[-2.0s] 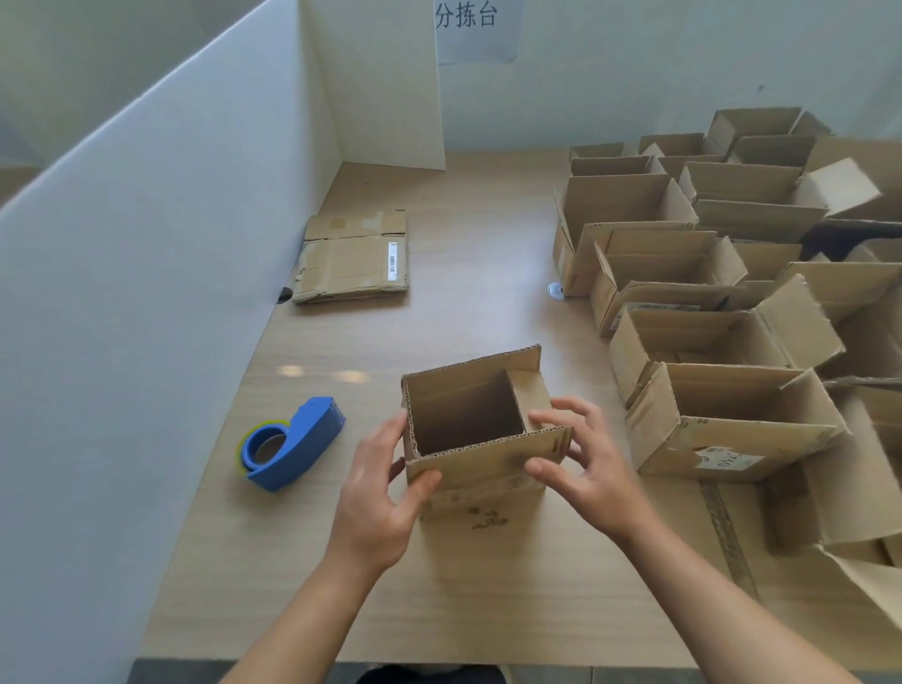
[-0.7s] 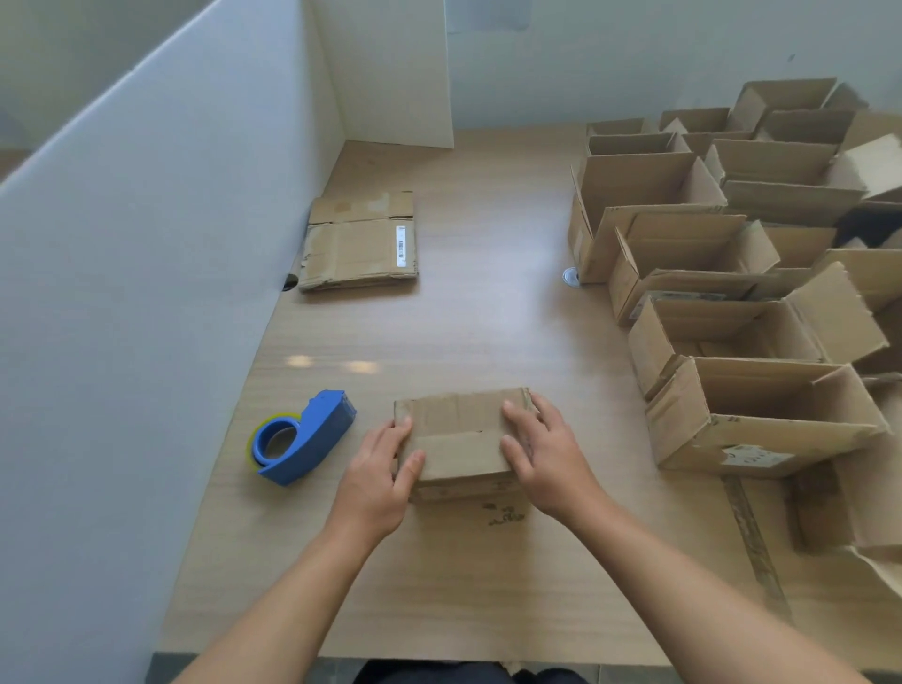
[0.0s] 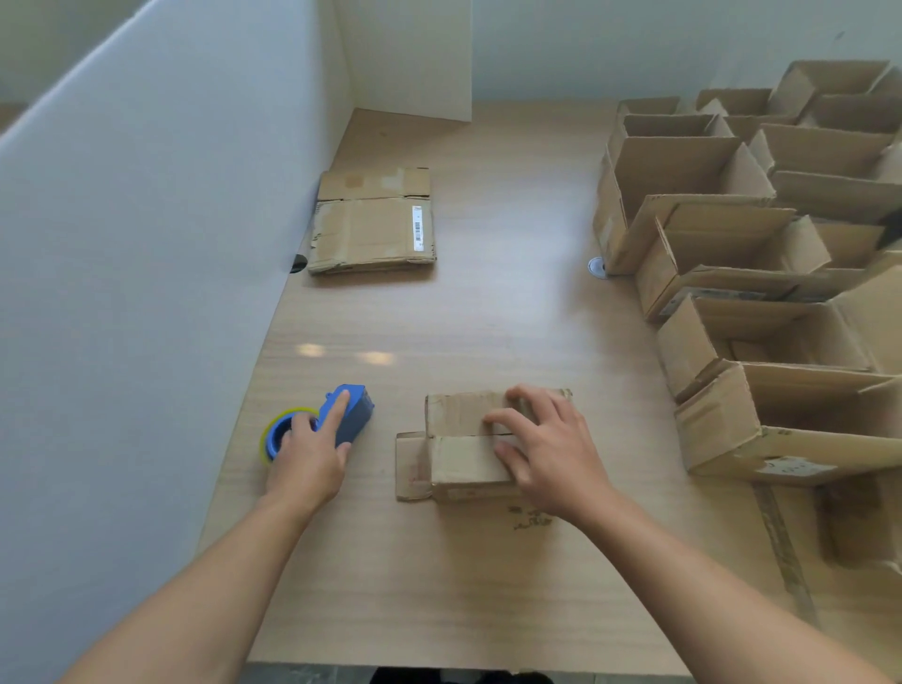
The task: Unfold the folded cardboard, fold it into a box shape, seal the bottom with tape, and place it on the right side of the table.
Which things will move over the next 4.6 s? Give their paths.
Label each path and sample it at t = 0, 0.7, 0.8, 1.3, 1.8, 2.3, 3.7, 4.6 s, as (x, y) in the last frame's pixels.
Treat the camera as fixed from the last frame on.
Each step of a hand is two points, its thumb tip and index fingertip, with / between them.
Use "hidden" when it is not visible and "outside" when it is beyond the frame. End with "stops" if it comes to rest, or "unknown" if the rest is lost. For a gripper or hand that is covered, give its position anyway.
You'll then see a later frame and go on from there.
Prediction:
small brown cardboard box: (490, 446) (496, 451) (504, 453) (505, 462) (538, 465) (538, 465) (501, 452) (491, 446)
blue tape dispenser: (321, 424) (390, 395) (408, 399) (482, 433) (498, 433) (505, 436) (290, 452) (372, 466)
left hand: (344, 442)/(335, 392) (383, 416)/(402, 353) (393, 429)/(423, 371) (453, 458)/(503, 410) (468, 449)/(524, 414) (474, 445)/(531, 414) (308, 443)/(351, 419) (388, 443)/(395, 417)
right hand: (497, 443)/(488, 423) (523, 405)/(522, 361) (516, 418)/(512, 372) (524, 419)/(517, 424) (678, 435)/(684, 445) (599, 434)/(620, 441) (566, 416)/(567, 444) (561, 414)/(550, 438)

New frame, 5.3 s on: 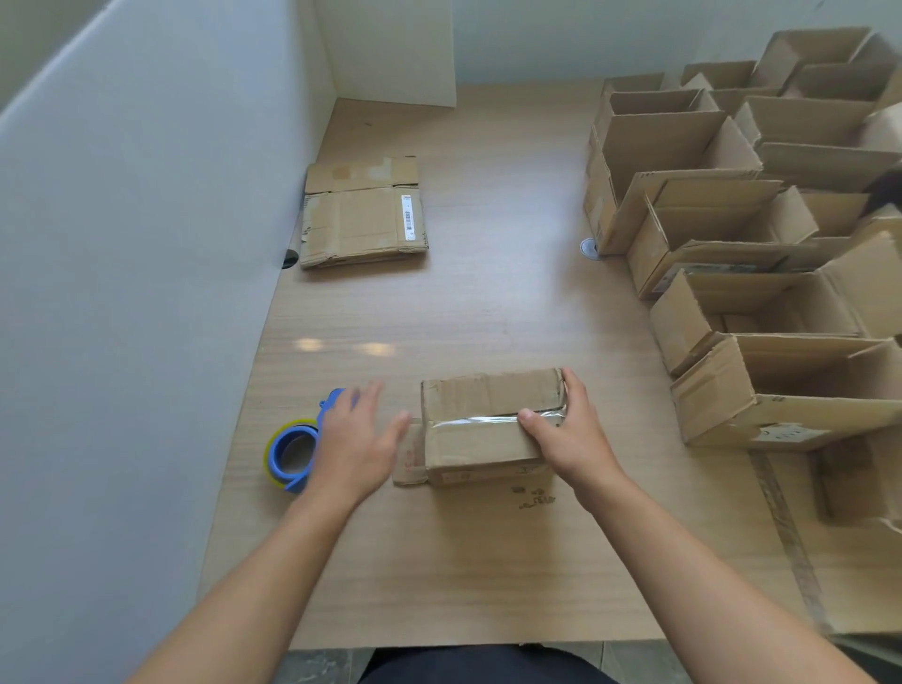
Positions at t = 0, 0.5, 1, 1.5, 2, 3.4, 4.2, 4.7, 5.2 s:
small brown cardboard box: (490, 426) (495, 418) (495, 416) (495, 421) (520, 412) (552, 460) (521, 446) (536, 445) (681, 509)
left hand: (404, 407)/(370, 377) (451, 405)/(415, 371) (482, 401)/(418, 372) (435, 401)/(425, 378) (446, 372)/(443, 352) (477, 458)/(457, 401) (471, 412)/(456, 353) (475, 429)/(490, 415) (600, 482)/(604, 416)
right hand: (518, 412)/(555, 369) (522, 401)/(553, 371) (497, 400)/(550, 374) (549, 391)/(544, 402) (592, 365)/(557, 383) (613, 428)/(606, 400) (573, 446)/(571, 418) (611, 437)/(637, 395) (778, 511)/(784, 476)

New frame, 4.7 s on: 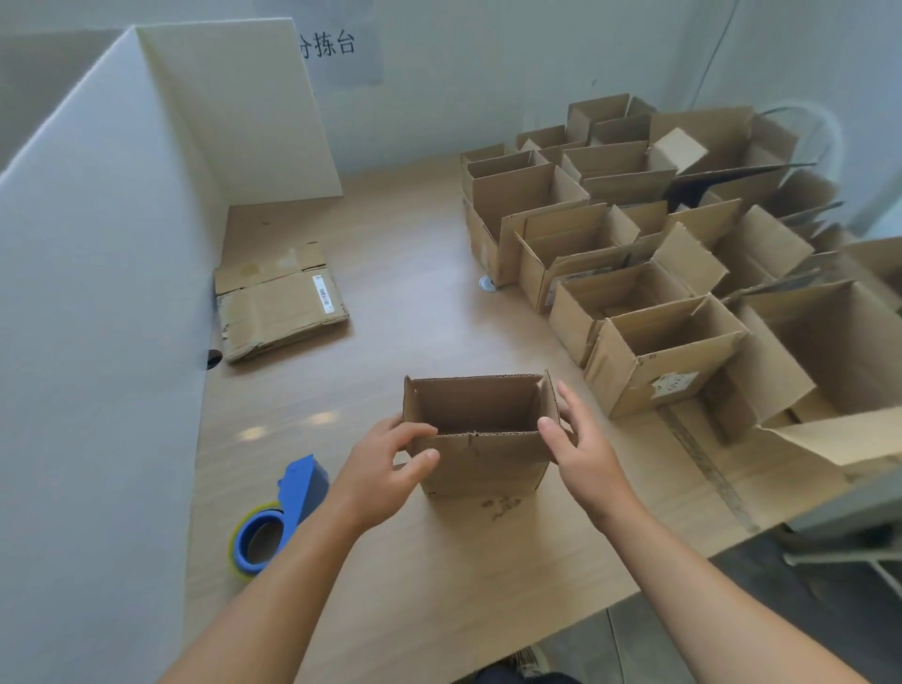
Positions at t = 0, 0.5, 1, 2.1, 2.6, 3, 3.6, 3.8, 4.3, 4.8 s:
small brown cardboard box: (481, 436) (594, 446) (729, 430) (803, 399) outside outside outside outside outside outside
left hand: (431, 449)/(441, 433) (544, 458)/(531, 404) (673, 453)/(651, 399) (714, 434)/(689, 396) (811, 445)/(754, 371) outside outside outside outside outside
right hand: (542, 420)/(551, 382) (670, 431)/(668, 407) (785, 410)/(781, 391) (840, 391)/(827, 361) outside outside outside outside outside outside

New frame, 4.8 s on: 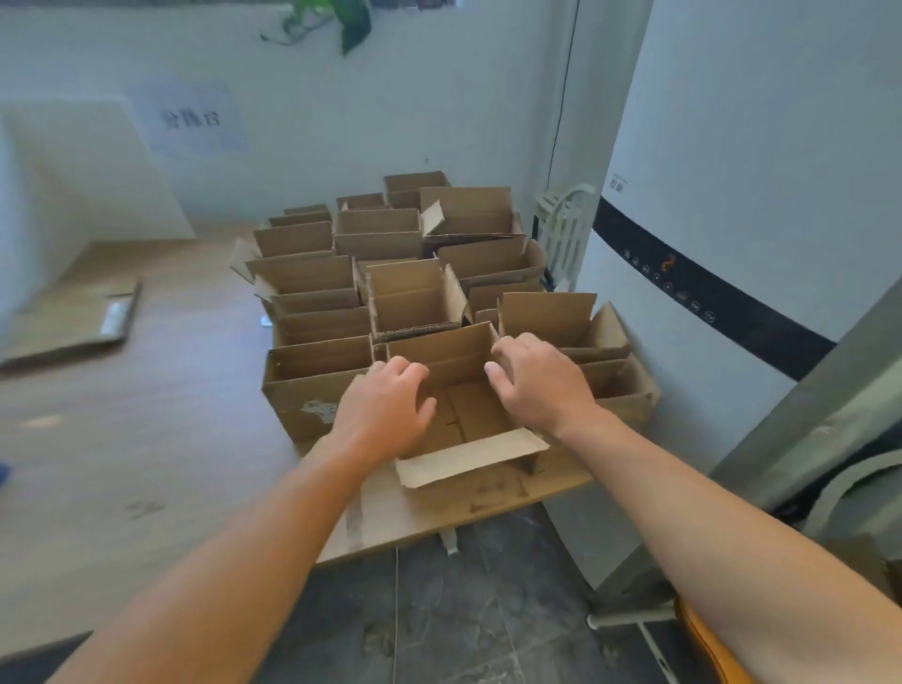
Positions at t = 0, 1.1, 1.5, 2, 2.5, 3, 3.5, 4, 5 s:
cardboard box with barcode label: (70, 320) (70, 320) (70, 320) (61, 315) (16, 280) (63, 371) (46, 388) (60, 408) (91, 433)
left hand: (435, 390)/(428, 365) outside (35, 344)/(42, 333) (66, 347)/(75, 335) outside outside outside (22, 410)/outside (28, 427)/(41, 416)
right hand: (489, 360)/(492, 351) (43, 334)/(65, 333) (84, 325)/(107, 326) (99, 345)/(121, 342) (88, 307)/(120, 300) (127, 352)/(150, 339) (75, 393)/(105, 363) (102, 400)/(142, 342) (74, 422)/(96, 413)

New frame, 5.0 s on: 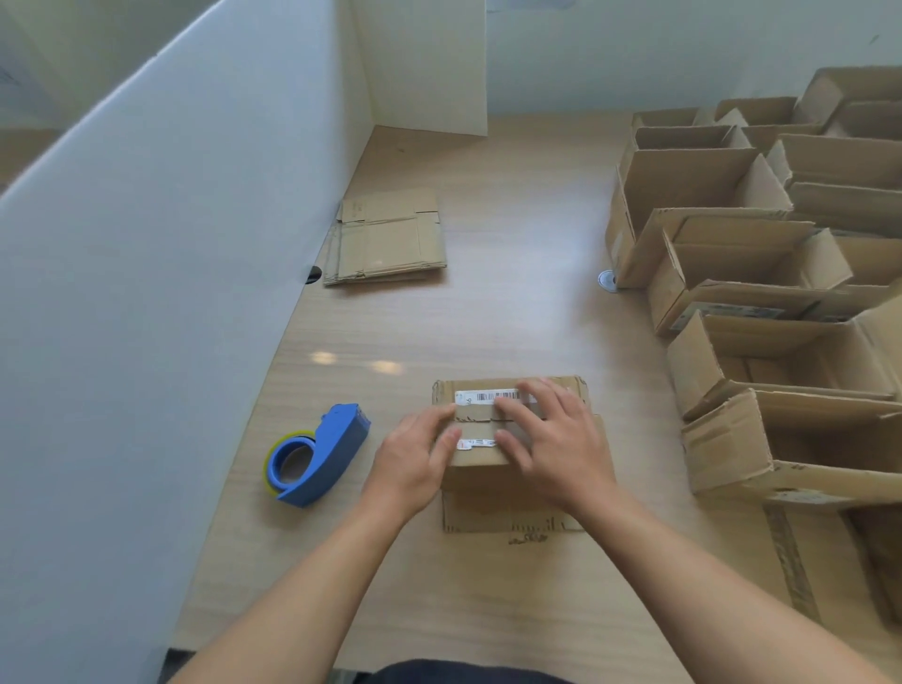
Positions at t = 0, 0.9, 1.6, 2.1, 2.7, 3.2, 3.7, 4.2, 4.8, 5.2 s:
blue tape dispenser: (317, 456) (381, 397) (462, 412) (480, 424) (495, 425) (493, 422) (495, 415) (493, 412) stops
cardboard box with barcode label: (513, 448) (498, 446) (523, 454) (527, 462) (527, 462) (526, 464) (541, 463) (531, 453) (533, 452) (529, 445)
left hand: (453, 425)/(451, 404) (373, 410)/(371, 348) (442, 456)/(501, 391) (465, 445)/(499, 378) (513, 416)/(543, 370) (516, 412)/(544, 369) (518, 404)/(544, 372) (517, 395)/(541, 363) stops
right hand: (502, 433)/(505, 413) (508, 403)/(506, 367) (518, 403)/(509, 392) (547, 393)/(542, 403) (629, 434)/(627, 436) (582, 431)/(588, 438) (565, 469)/(582, 368) (562, 447)/(582, 410) (594, 429)/(591, 412) (578, 428)/(569, 401)

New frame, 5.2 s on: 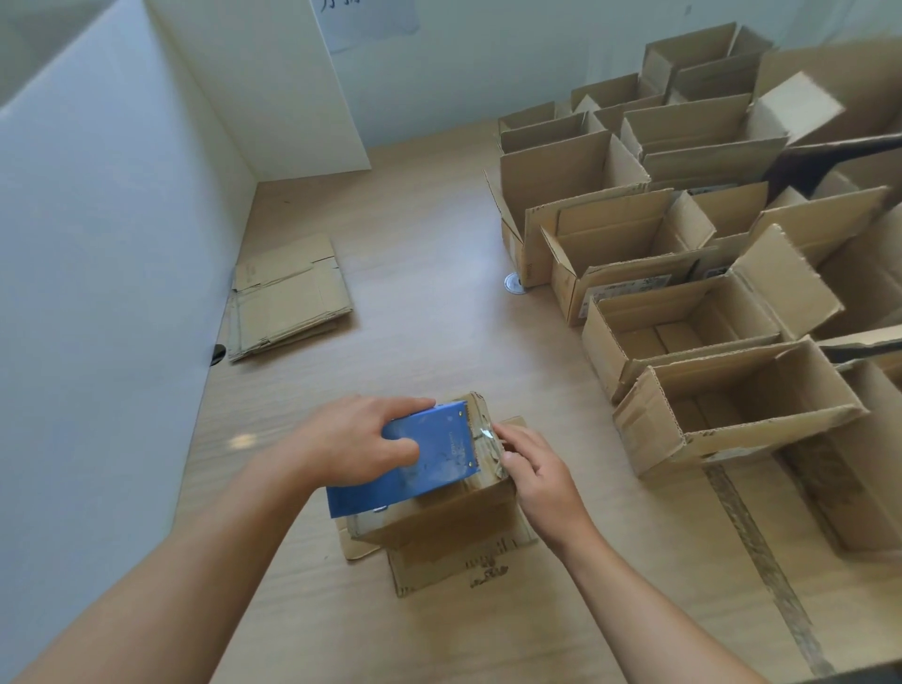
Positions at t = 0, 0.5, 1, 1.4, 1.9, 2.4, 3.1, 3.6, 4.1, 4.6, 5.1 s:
blue tape dispenser: (403, 458) (380, 459) (331, 473) (245, 494) (149, 524) (114, 547) (120, 541) (220, 530) (260, 534) (221, 530) (226, 541)
cardboard box with barcode label: (441, 494) (423, 504) (407, 503) (384, 503) (348, 511) (331, 523) (331, 522) (332, 514) (318, 518) (359, 505) (369, 500)
left hand: (408, 446)/(439, 399) (391, 443)/(429, 407) (345, 464)/(400, 436) (257, 488)/(315, 458) (171, 514)/(227, 498) (141, 532)/(200, 511) (146, 521)/(178, 517) (254, 505)/(263, 509) (303, 487)/(283, 501) (259, 526)/(234, 488) (328, 484)/(328, 469)
right hand: (501, 452)/(486, 425) (460, 486)/(453, 403) (455, 512)/(444, 418) (451, 510)/(421, 449) (449, 520)/(418, 454) (388, 532)/(390, 460) (399, 526)/(366, 467) (403, 524)/(370, 467) (390, 476)/(368, 438) (442, 454)/(463, 419) (444, 468)/(453, 449)

